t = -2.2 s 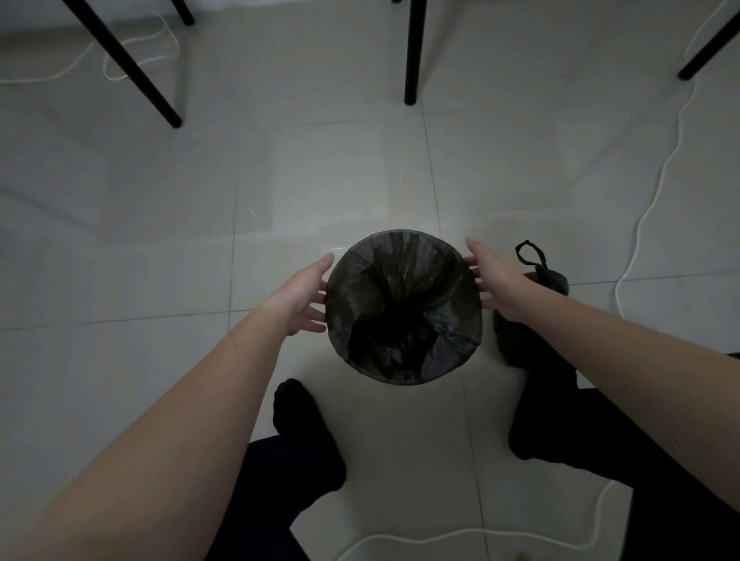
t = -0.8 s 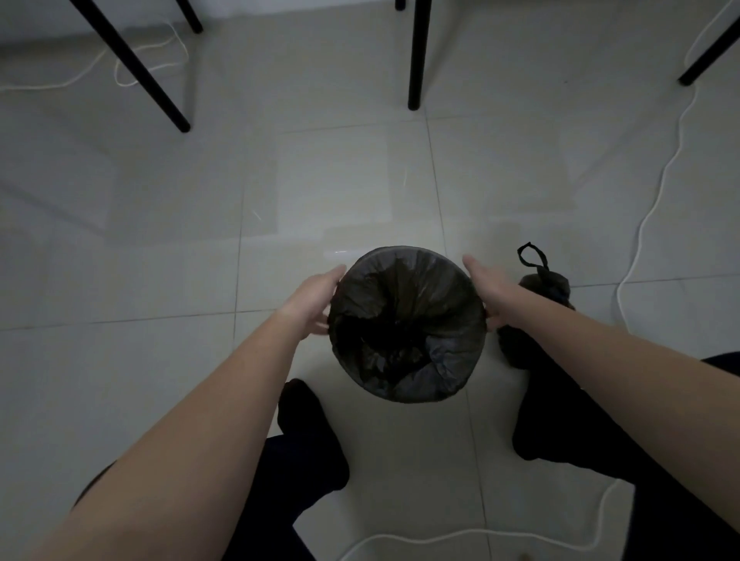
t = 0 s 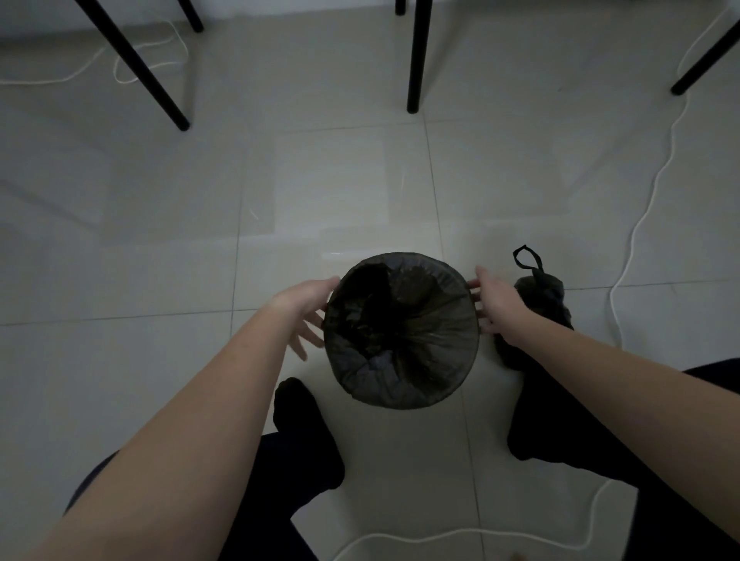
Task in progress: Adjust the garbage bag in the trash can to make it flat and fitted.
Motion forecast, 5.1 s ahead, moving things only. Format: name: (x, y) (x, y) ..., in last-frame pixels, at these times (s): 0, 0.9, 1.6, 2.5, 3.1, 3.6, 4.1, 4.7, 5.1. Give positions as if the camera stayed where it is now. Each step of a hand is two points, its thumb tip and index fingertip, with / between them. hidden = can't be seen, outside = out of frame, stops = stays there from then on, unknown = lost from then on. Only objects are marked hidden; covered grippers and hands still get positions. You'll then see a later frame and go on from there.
round trash can with black liner: (401, 330) (388, 317) (399, 318) (400, 323) (409, 325) stops
left hand: (344, 281)/(335, 316) (319, 271)/(341, 291) (367, 354)/(352, 309) (367, 359)/(364, 325) (368, 351)/(366, 318) (366, 342)/(363, 314) (399, 337)/(403, 312) (389, 357)/(380, 331) (399, 345)/(387, 318)
right hand: (479, 268)/(461, 293) (484, 272)/(462, 294) (423, 342)/(433, 305) (445, 347)/(446, 332) (440, 356)/(446, 324) (442, 352)/(442, 322) (431, 347)/(423, 323) (443, 349)/(445, 332) (429, 348)/(428, 335)

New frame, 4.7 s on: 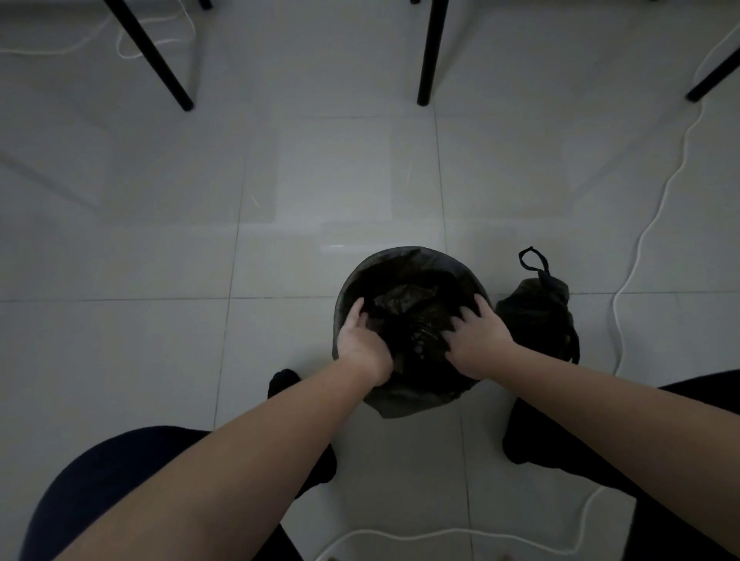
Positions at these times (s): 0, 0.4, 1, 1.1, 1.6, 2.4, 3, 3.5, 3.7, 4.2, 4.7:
round trash can with black liner: (414, 329) (413, 324) (415, 326) (416, 326) (420, 331) (420, 330) (424, 316) (423, 318) stops
left hand: (388, 353)/(380, 326) (399, 342)/(388, 313) (379, 351)/(374, 310) (376, 345)/(372, 309) (381, 349)/(379, 316) (390, 320)/(386, 293) (394, 331)/(394, 305) (397, 347)/(396, 324) (382, 357)/(379, 326) (376, 340)/(375, 321) (364, 272)/(361, 267)
right hand: (444, 348)/(447, 331) (431, 346)/(429, 333) (449, 363)/(452, 336) (447, 369)/(455, 358) (436, 366)/(445, 363) (437, 335)/(430, 307) (443, 335)/(436, 307) (437, 356)/(437, 341) (450, 368)/(451, 348) (457, 352)/(465, 355) (507, 285)/(502, 300)

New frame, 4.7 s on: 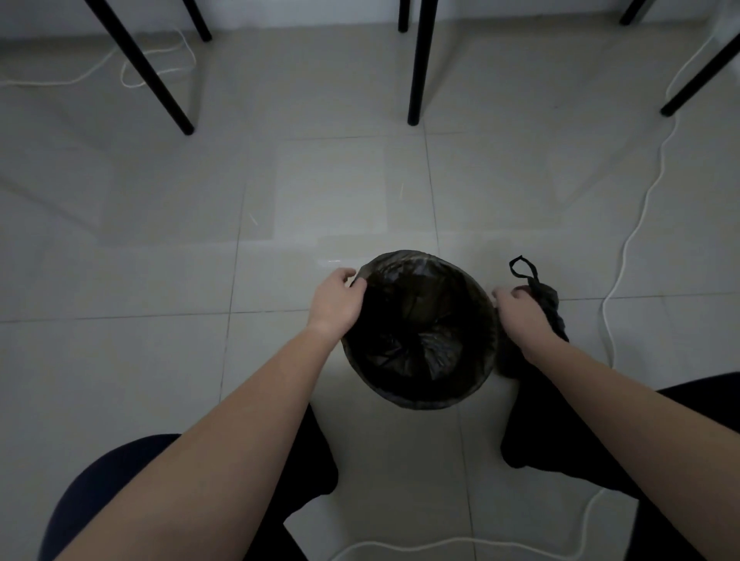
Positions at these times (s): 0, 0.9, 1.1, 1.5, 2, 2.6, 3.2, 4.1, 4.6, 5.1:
round trash can with black liner: (421, 329) (400, 345) (399, 345) (401, 342) (400, 337) (403, 318) (402, 319) (414, 320) stops
left hand: (360, 281)/(357, 278) (319, 274)/(341, 300) (320, 302)/(335, 322) (322, 282)/(344, 302) (322, 280)/(340, 304) (311, 282)/(329, 297) (321, 289)/(341, 312) (340, 286)/(350, 315) (346, 276)/(362, 312) (335, 281)/(363, 317)
right hand: (496, 291)/(493, 305) (457, 258)/(436, 277) (471, 280)/(462, 306) (468, 283)/(450, 319) (459, 267)/(433, 303) (473, 283)/(464, 306) (478, 291)/(465, 316) (485, 274)/(464, 288) (473, 270)/(443, 289) (475, 269)/(448, 292)

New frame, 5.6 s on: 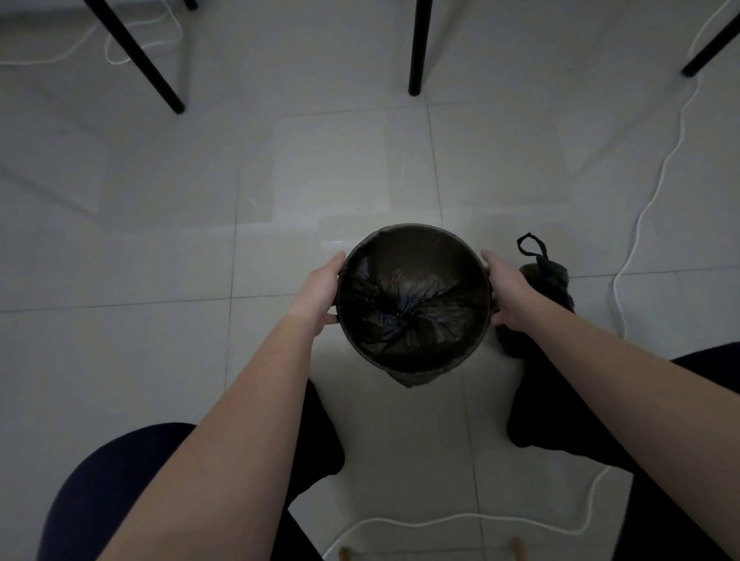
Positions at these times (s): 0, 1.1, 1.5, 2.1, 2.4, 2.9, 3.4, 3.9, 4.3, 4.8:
left hand: (343, 254)/(360, 272) (403, 326)/(390, 291) (398, 331)/(382, 292) (390, 341)/(378, 309) (384, 314)/(377, 286) (387, 317)/(376, 288) (388, 321)/(379, 293) (380, 338)/(375, 300) (378, 328)/(373, 300) (375, 326)/(372, 298)
right hand: (483, 252)/(467, 275) (426, 327)/(430, 294) (427, 329)/(433, 293) (441, 331)/(444, 316) (420, 336)/(428, 335) (436, 317)/(439, 307) (434, 327)/(436, 313) (444, 342)/(440, 317) (441, 342)/(442, 332) (441, 323)/(436, 295)

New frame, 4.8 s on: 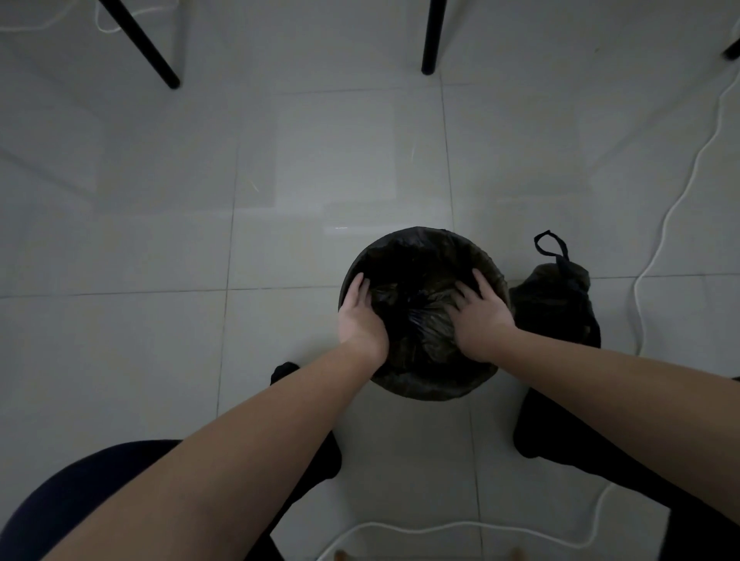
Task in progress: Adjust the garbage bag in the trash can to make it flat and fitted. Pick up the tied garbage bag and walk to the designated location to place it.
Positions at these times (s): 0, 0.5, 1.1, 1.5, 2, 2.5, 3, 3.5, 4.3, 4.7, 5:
round trash can with black liner: (425, 313) (431, 322) (425, 316) (431, 312) (430, 316) (423, 297) (419, 269) stops
left hand: (377, 330)/(375, 298) (395, 323)/(392, 291) (396, 312)/(391, 277) (386, 313)/(386, 288) (364, 275)/(380, 297) (348, 238)/(358, 251) (350, 265)/(344, 271) (342, 280)/(343, 268) (504, 286)/(510, 260) (569, 284)/(588, 260) (582, 284)/(609, 263)
right hand: (449, 328)/(445, 296) (443, 371)/(451, 356) (442, 335)/(444, 318) (459, 305)/(457, 308) (506, 258)/(471, 283) (505, 253)/(476, 272) (508, 247)/(496, 254) (507, 259)/(499, 249) (618, 337)/(626, 314) (608, 327)/(623, 310) (582, 307)/(602, 296)

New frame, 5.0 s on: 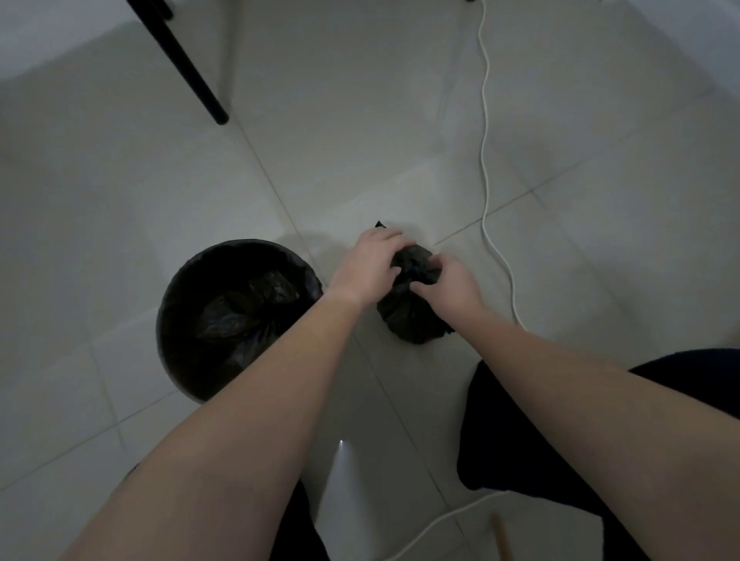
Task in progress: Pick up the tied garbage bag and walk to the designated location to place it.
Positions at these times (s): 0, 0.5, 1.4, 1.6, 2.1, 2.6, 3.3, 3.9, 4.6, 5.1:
tied black garbage bag: (414, 296) (413, 297) (409, 306) (394, 308) (211, 349) (99, 403) (137, 248) hidden hidden hidden
left hand: (397, 269)/(410, 240) (394, 284)/(409, 253) (387, 293)/(388, 279) (351, 296)/(352, 278) unknown
right hand: (413, 286)/(428, 266) (417, 285)/(417, 274) (432, 299)/(415, 282) (414, 296)/(385, 279) outside unknown

